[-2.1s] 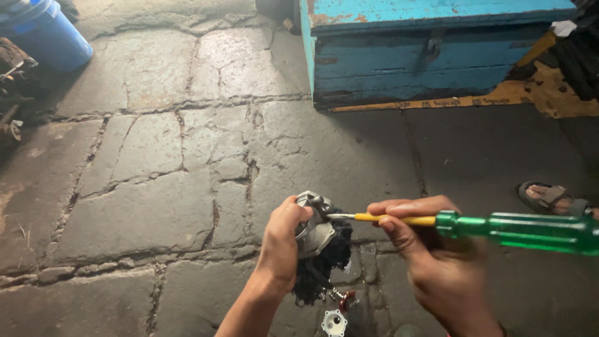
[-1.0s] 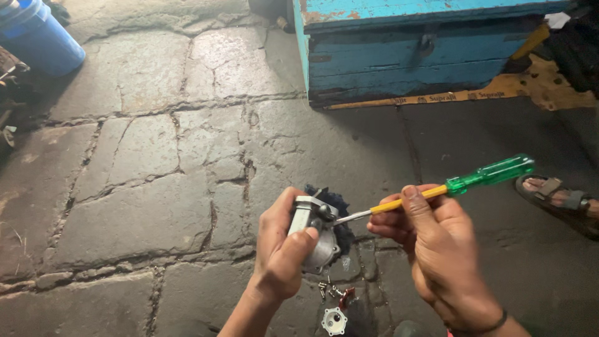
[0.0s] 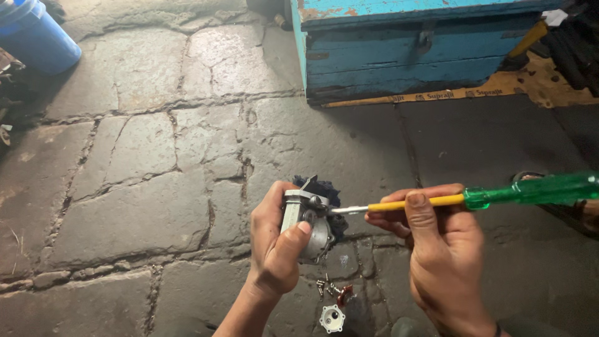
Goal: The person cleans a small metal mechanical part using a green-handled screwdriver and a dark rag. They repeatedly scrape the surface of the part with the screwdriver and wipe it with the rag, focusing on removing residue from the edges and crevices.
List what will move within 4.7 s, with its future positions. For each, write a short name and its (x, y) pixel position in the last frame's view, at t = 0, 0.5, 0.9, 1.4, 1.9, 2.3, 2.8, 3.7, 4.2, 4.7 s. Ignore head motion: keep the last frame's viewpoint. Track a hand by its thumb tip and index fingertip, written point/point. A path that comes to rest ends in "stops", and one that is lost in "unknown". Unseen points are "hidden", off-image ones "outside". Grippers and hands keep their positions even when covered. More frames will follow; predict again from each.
small gray metal pump body: (308, 225) (306, 222) (305, 223) (303, 221) (310, 226) (293, 204) (310, 218) (304, 199) (305, 210) (309, 214)
green-handled screwdriver: (463, 198) (462, 210) (462, 222) (474, 188) (361, 189) (420, 183) (355, 205) (340, 244) (356, 265) (340, 257)
dark rag: (326, 203) (325, 200) (327, 202) (328, 206) (344, 238) (364, 220) (339, 247) (328, 247) (328, 269) (340, 227)
left hand: (303, 227)/(306, 208) (300, 225)/(302, 203) (297, 224)/(302, 203) (290, 222)/(300, 196) (294, 221)/(318, 203) (289, 209)/(289, 187) (315, 231)/(311, 199) (298, 216)/(300, 206) (288, 205)/(306, 203) (295, 212)/(307, 200)
right hand: (415, 197)/(400, 202) (407, 208)/(406, 207) (402, 214)/(409, 209) (425, 193)/(418, 190) (351, 224)/(347, 219) (393, 196)/(394, 180) (337, 215)/(325, 209) (330, 262)/(332, 213) (345, 286)/(327, 267) (332, 263)/(332, 225)

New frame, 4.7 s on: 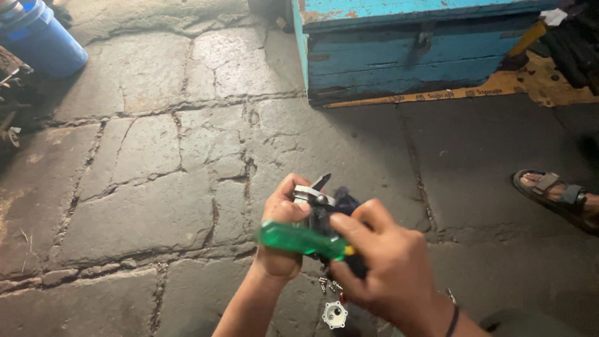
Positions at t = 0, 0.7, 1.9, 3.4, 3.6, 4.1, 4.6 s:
small gray metal pump body: (313, 208) (309, 219) (317, 218) (302, 197) (311, 213) (320, 204) (290, 205)
green-handled screwdriver: (343, 249) (499, 172) (402, 190) (382, 196) (522, 157) (424, 171) (435, 169)
dark rag: (343, 220) (432, 204) (361, 222) (357, 223) (463, 180) (414, 240) (409, 223)
left hand: (299, 207)/(311, 195) (288, 191)/(305, 198) (293, 177)/(325, 188) (287, 172)/(288, 188) (294, 182)/(303, 190) (312, 177)/(315, 185) (269, 176)/(296, 181)
right hand: (335, 255)/(335, 218) (468, 182)/(452, 167) (369, 218)/(372, 190) (367, 211)/(361, 200) (484, 158)/(460, 149) (440, 212)/(410, 215) (414, 186)/(384, 196)

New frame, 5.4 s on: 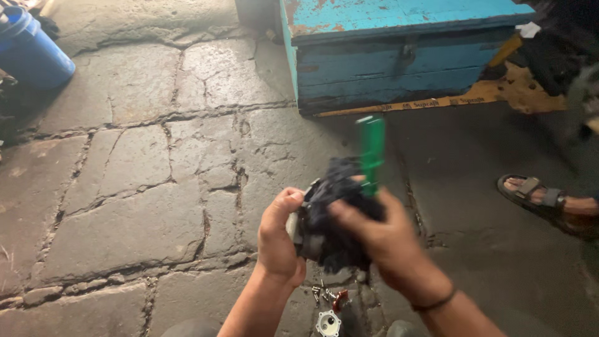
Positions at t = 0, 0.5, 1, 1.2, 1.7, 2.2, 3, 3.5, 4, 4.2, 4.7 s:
small gray metal pump body: (299, 221) (312, 205) (329, 242) (319, 239) (326, 250) (296, 230) (289, 213) (250, 203) (239, 212) (253, 213) (239, 214)
green-handled screwdriver: (369, 192) (373, 193) (350, 189) (366, 190) (404, 180) (449, 166) (371, 229) (319, 223) (319, 238) (333, 238) (321, 244)
dark rag: (337, 220) (341, 220) (332, 196) (341, 209) (338, 211) (316, 205) (306, 201) (270, 192) (262, 204) (273, 200) (261, 200)
left hand: (292, 197)/(303, 203) (318, 206)/(316, 211) (313, 201)/(334, 207) (305, 202)/(323, 205) (318, 219)/(327, 219) (280, 195)/(296, 197) (262, 185)/(284, 184) (219, 179)/(241, 177) (210, 188)/(236, 181) (220, 187)/(244, 182) (211, 189)/(236, 184)
right hand: (340, 205)/(336, 194) (346, 196)/(349, 186) (347, 187)/(339, 198) (353, 185)/(353, 192) (401, 175)/(384, 184) (443, 163)/(420, 166) (350, 232)/(345, 214) (412, 233)/(419, 181) (488, 133)/(503, 92) (483, 133)/(497, 102) (554, 120)/(567, 103)

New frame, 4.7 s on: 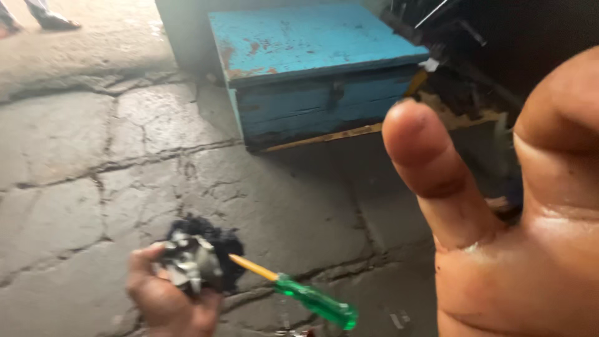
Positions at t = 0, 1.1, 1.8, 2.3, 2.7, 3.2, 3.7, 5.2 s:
small gray metal pump body: (191, 264) (210, 247) (204, 251) (203, 250) (207, 249) (227, 257) (212, 249) (221, 255)
green-handled screwdriver: (279, 280) (291, 262) (287, 259) (287, 257) (292, 243) (316, 280) (300, 302) (297, 307)
dark rag: (213, 245) (230, 232) (224, 239) (221, 239) (224, 235) (246, 232) (202, 217) (214, 217)
left hand: (158, 242)/(186, 233) (174, 227)/(194, 220) (165, 234)/(181, 229) (165, 234)/(184, 228) (170, 236)/(190, 223) (189, 231)/(217, 231) (173, 242)/(179, 230) (162, 232)/(189, 231)
right hand: (457, 141)/(465, 125) (324, 303)/(336, 209) (463, 175)/(451, 157) (397, 222)/(392, 181) (331, 235)/(298, 222) (309, 274)/(295, 267) (302, 307)/(280, 284) (297, 312)/(276, 290)

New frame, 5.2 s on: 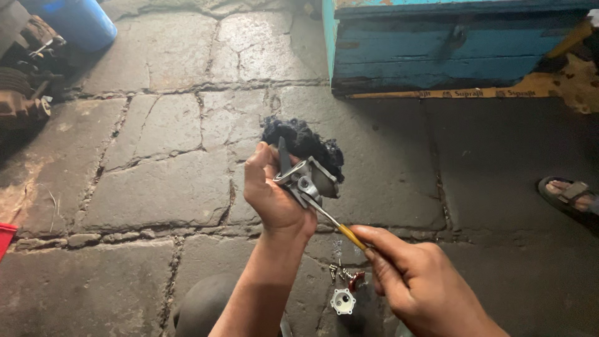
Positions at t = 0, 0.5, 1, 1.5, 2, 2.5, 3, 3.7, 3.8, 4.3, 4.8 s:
small gray metal pump body: (305, 183) (303, 181) (308, 180) (307, 180) (305, 178) (311, 184) (311, 185) (317, 189) (325, 194) (319, 208) (322, 206)
green-handled screwdriver: (369, 253) (374, 251) (371, 247) (357, 249) (346, 248) (362, 215) (369, 232) (384, 212) (391, 213) (413, 216) (389, 208)
dark rag: (306, 144) (304, 142) (309, 142) (305, 143) (303, 144) (304, 150) (306, 152) (308, 148) (321, 153) (338, 181) (325, 170)
left hand: (257, 146)/(279, 152) (249, 145)/(276, 151) (258, 144)/(280, 150) (253, 144)/(279, 150) (249, 148)/(282, 149) (255, 147)/(284, 163) (243, 148)/(283, 163) (286, 146)/(299, 182) (302, 152)/(308, 189) (262, 142)/(311, 172) (275, 143)/(312, 175)
right hand: (369, 257)/(349, 232) (380, 263)/(359, 238) (373, 256)/(352, 230) (361, 254)/(341, 231) (347, 251)/(329, 228) (369, 235)/(358, 201) (373, 241)/(354, 218) (411, 238)/(382, 205) (420, 234)/(391, 204) (451, 236)/(402, 202) (400, 223)/(382, 195)

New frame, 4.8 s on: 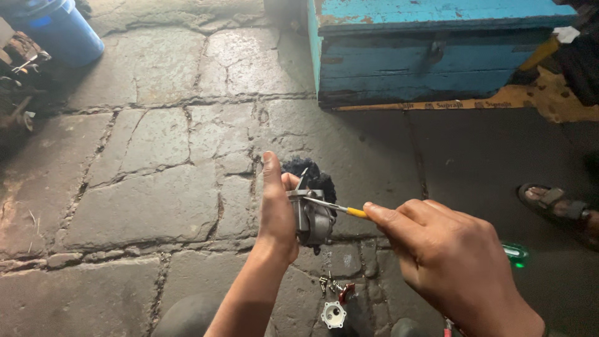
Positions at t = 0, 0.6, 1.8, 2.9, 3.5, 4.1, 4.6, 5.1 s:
small gray metal pump body: (312, 217) (312, 224) (303, 215) (306, 213) (297, 199) (298, 201) (318, 218) (330, 227)
green-handled screwdriver: (376, 217) (379, 233) (377, 221) (384, 223) (329, 251) (358, 277) (417, 230) (448, 213)
dark rag: (314, 182) (313, 184) (319, 181) (313, 173) (284, 157) (292, 158) (347, 194) (393, 212)
left hand: (264, 156)/(301, 187) (274, 156)/(298, 197) (251, 151)/(295, 178) (252, 151)/(293, 179) (231, 159)/(274, 179) (239, 160)/(275, 180) (297, 157)/(323, 167) (315, 175)/(338, 182)
right hand: (387, 232)/(369, 205) (383, 244)/(367, 232) (382, 230)/(365, 208) (396, 239)/(383, 216) (350, 286)/(335, 239) (358, 287)/(342, 257) (388, 216)/(383, 197) (419, 197)/(409, 186)

